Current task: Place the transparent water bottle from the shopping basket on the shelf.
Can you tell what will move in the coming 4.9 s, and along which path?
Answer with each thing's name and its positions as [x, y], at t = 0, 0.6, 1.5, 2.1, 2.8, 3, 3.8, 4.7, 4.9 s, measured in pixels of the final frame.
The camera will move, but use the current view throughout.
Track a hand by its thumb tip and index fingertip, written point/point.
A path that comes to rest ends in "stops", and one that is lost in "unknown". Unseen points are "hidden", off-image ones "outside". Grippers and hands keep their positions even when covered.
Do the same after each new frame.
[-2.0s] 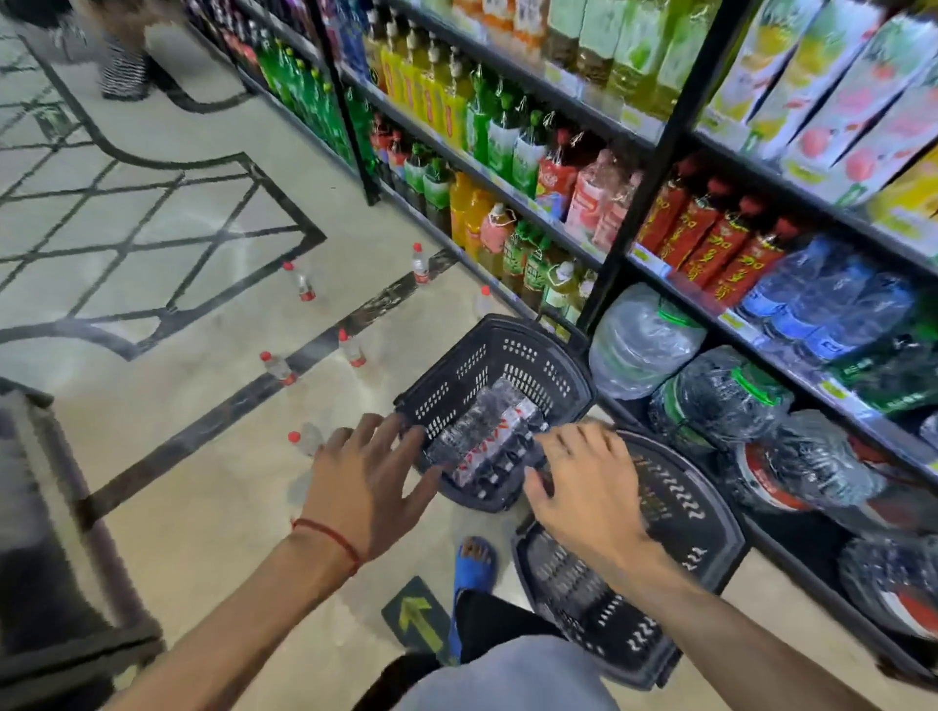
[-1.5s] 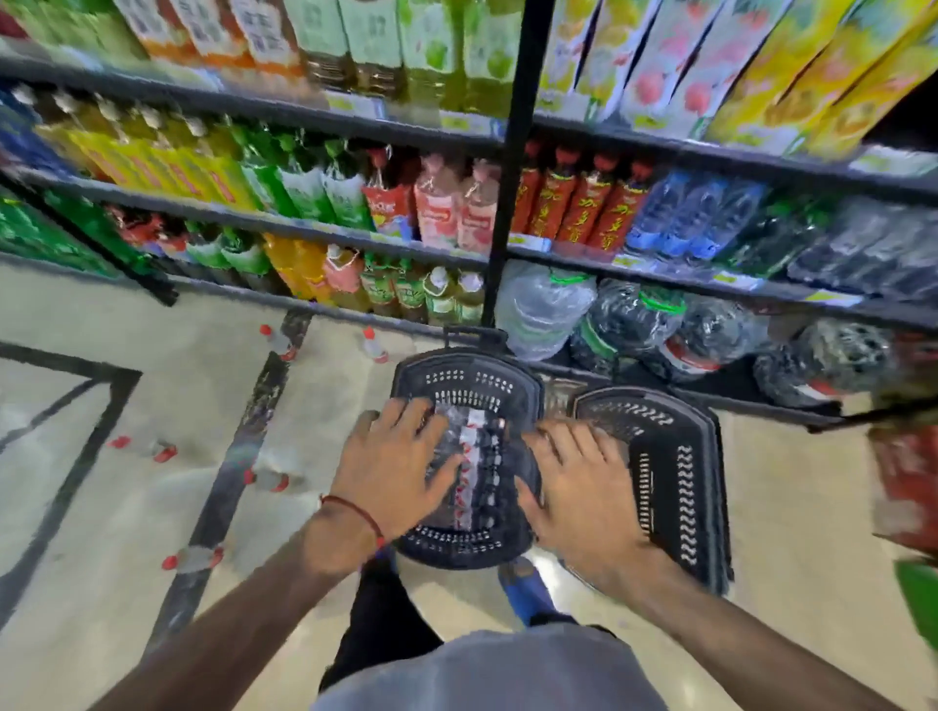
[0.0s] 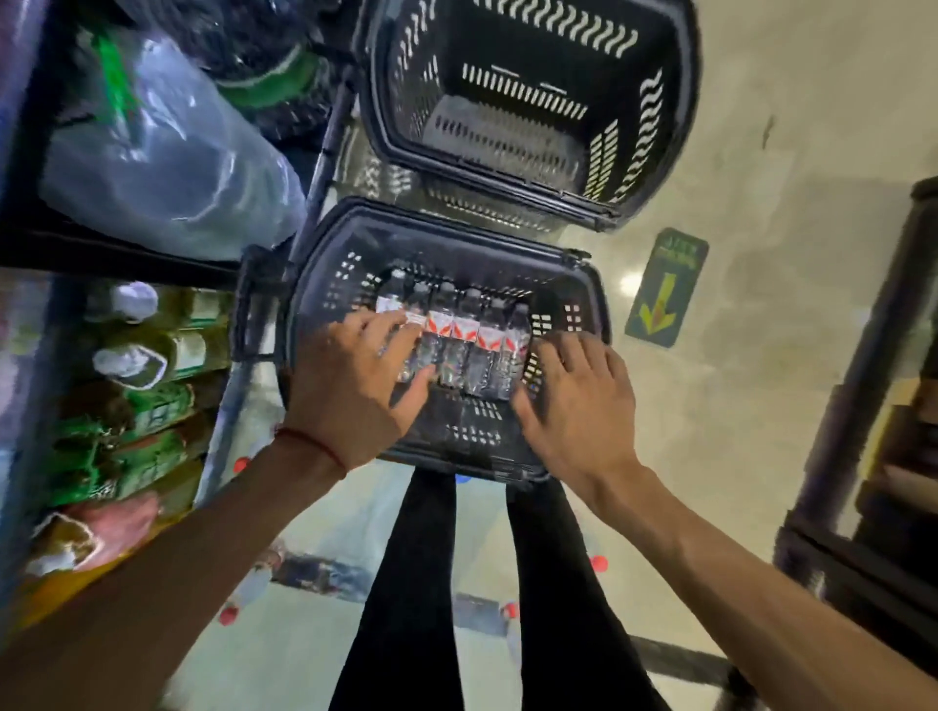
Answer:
clear water bottle with red-white label: [511, 352] [513, 351] [504, 361] [483, 339] [493, 344] [490, 343] [513, 343] [857, 243] outside
clear water bottle with red-white label: [413, 323] [413, 323] [413, 323] [413, 323] [421, 327] [422, 328] [439, 334] [752, 286] outside
left hand: [420, 368]/[406, 330] [446, 361]/[439, 344] [417, 352]/[411, 339] [421, 359]/[398, 332] [429, 350]/[401, 328] [433, 352]/[406, 331] [438, 334]/[428, 320] [796, 297]/[723, 276] outside
right hand: [525, 379]/[542, 355] [495, 361]/[509, 367] [486, 385]/[510, 358] [468, 367]/[474, 334] [482, 372]/[484, 336] [479, 371]/[484, 335] [494, 385]/[500, 341] [870, 302]/[872, 224] outside

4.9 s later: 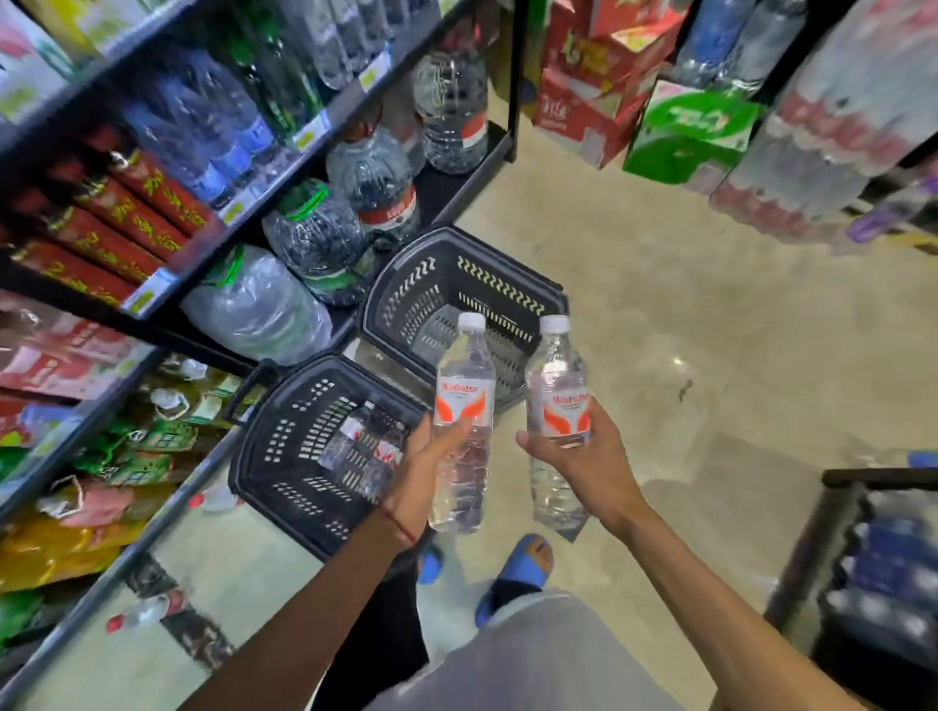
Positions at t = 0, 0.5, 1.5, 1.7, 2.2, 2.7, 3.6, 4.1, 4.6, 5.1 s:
clear water bottle with red-white label: [558, 421] [684, 339] outside outside outside outside outside outside outside outside
clear water bottle with red-white label: [463, 421] [560, 328] outside outside outside outside outside outside outside outside
left hand: [480, 424]/[475, 412] [568, 327]/[560, 316] outside outside outside outside outside outside outside outside
right hand: [521, 441]/[545, 406] [643, 325]/[650, 326] outside outside outside outside outside outside outside outside

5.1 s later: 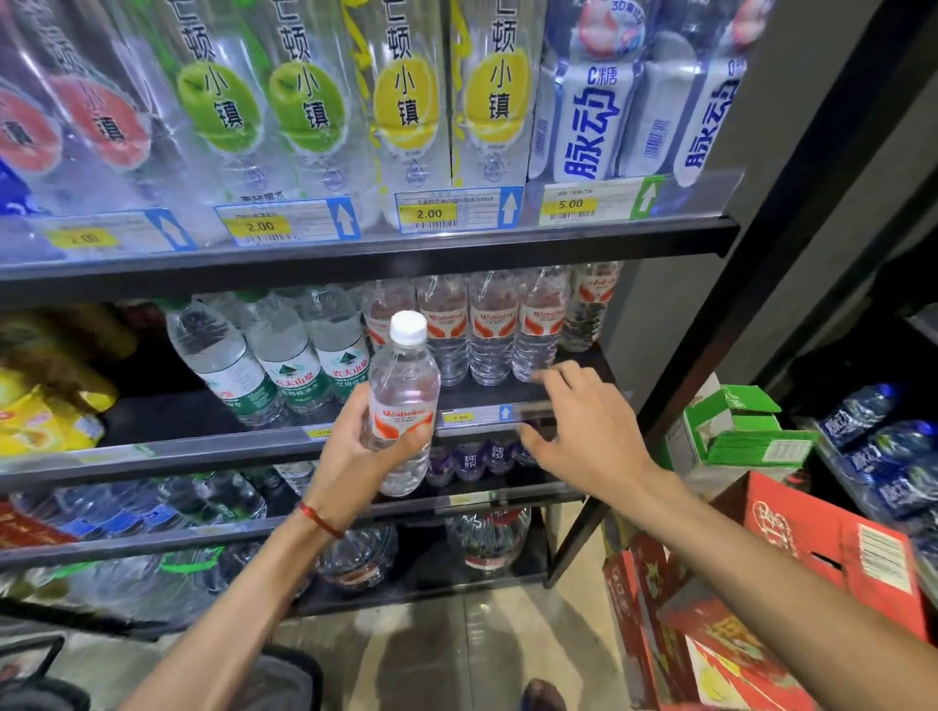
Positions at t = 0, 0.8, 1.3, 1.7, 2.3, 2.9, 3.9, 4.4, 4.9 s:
clear water bottle with red-white label: [402, 405] [388, 363] [382, 357] [385, 355] [385, 355] hidden hidden hidden hidden
left hand: [434, 432]/[409, 381] [411, 397]/[380, 350] [404, 381]/[380, 358] [389, 399]/[352, 366] outside/[211, 685] outside outside outside outside
right hand: [519, 425]/[536, 377] [486, 467]/[507, 427] [485, 475]/[493, 438] [450, 494]/[461, 461] [353, 631]/[374, 592] outside outside outside outside

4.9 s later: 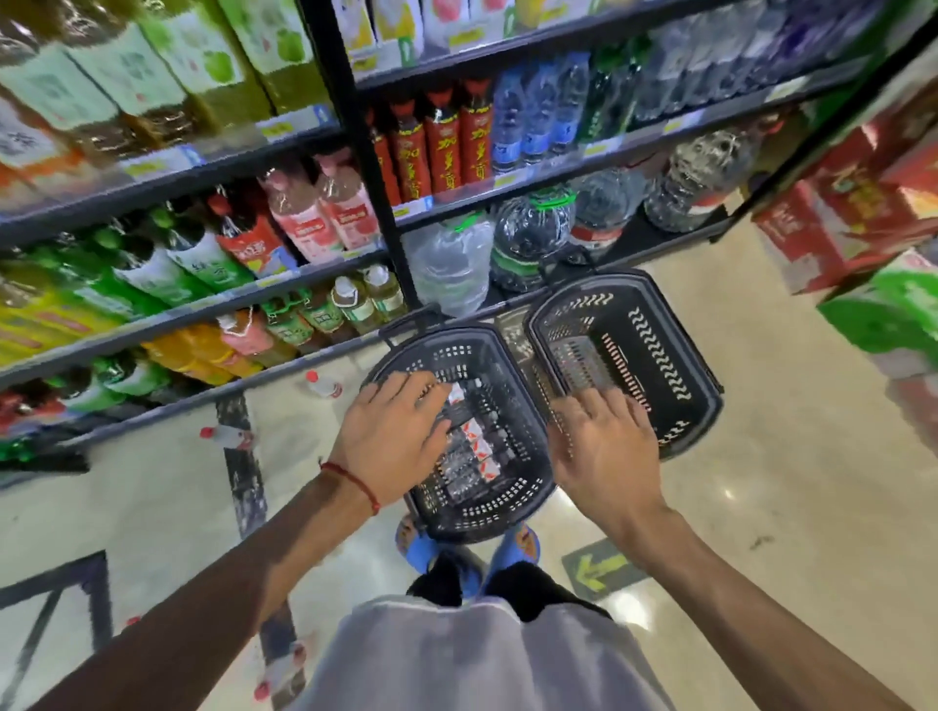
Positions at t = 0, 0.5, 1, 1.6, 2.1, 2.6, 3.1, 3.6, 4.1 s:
clear water bottle with red-white label: [482, 472] [482, 472] [482, 472] [484, 473] [482, 476] [493, 464] [491, 466] [496, 466] [516, 451]
left hand: [440, 421]/[435, 392] [464, 406]/[468, 386] [449, 401]/[458, 392] [447, 428]/[455, 423] [438, 432]/[446, 425] [449, 442]/[449, 425] [464, 445]/[455, 430] [460, 445]/[449, 433] [456, 446]/[462, 427]
right hand: [562, 433]/[567, 420] [542, 435]/[554, 434] [483, 449]/[497, 450] [464, 454]/[477, 476] [471, 467]/[474, 473] [474, 459]/[495, 455] [474, 462]/[494, 456] [473, 460]/[497, 455] [489, 444]/[515, 434]

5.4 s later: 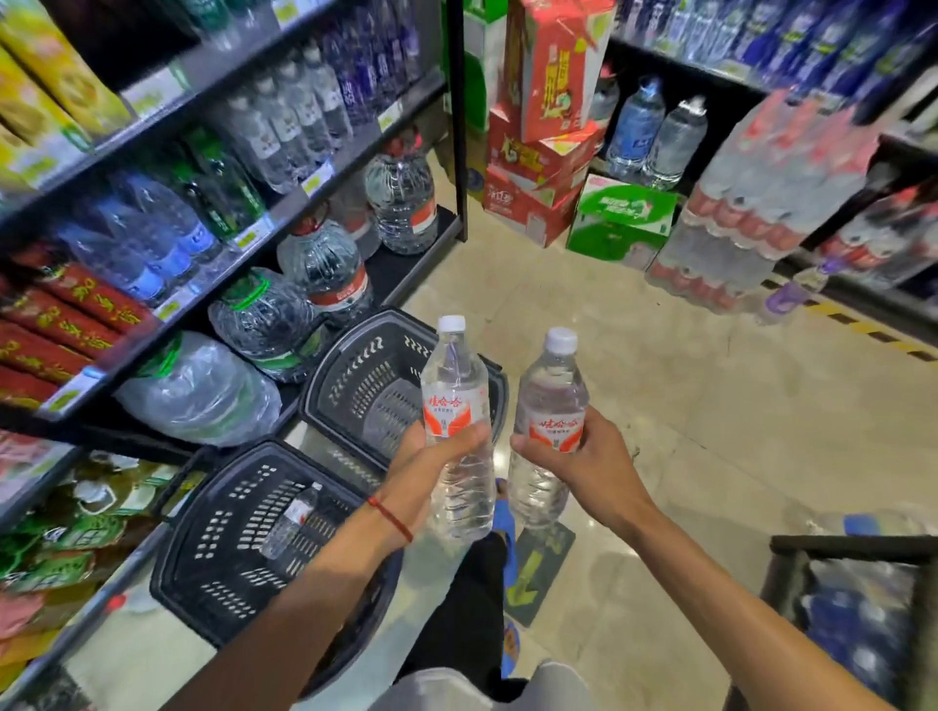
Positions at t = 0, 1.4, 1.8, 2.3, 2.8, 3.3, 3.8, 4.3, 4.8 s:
clear water bottle with red-white label: [548, 425] outside outside outside outside stops
clear water bottle with red-white label: [457, 427] outside outside outside outside outside outside outside outside
left hand: [493, 436]/[485, 422] outside outside outside outside outside outside outside outside
right hand: [517, 444]/[533, 413] outside outside outside outside outside outside outside outside

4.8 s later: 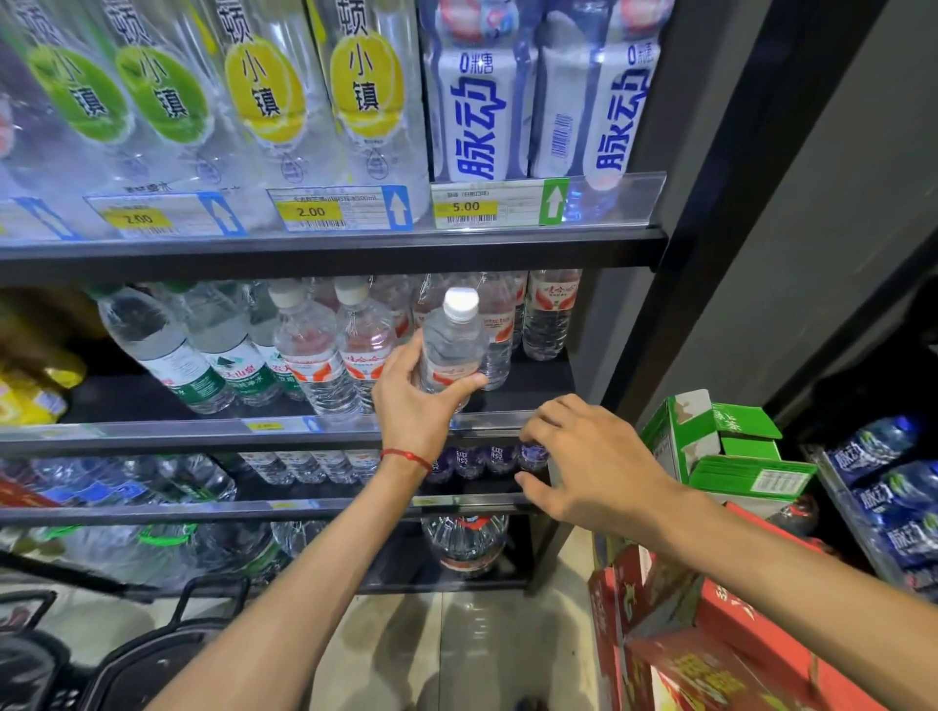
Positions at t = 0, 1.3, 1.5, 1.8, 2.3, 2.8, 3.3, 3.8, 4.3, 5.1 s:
clear water bottle with red-white label: [451, 347] [435, 347] [432, 347] [427, 349] [427, 349] [427, 349] hidden hidden hidden hidden
left hand: [488, 376]/[444, 329] [456, 370]/[402, 344] [458, 369]/[400, 345] [453, 366]/[400, 350] [405, 434]/[381, 399] [200, 625]/[175, 569] outside unknown
right hand: [510, 470]/[522, 432] [518, 477]/[520, 440] [519, 481]/[524, 451] [518, 491]/[524, 464] [463, 452]/[474, 431] [277, 572]/[320, 531] outside outside outside outside

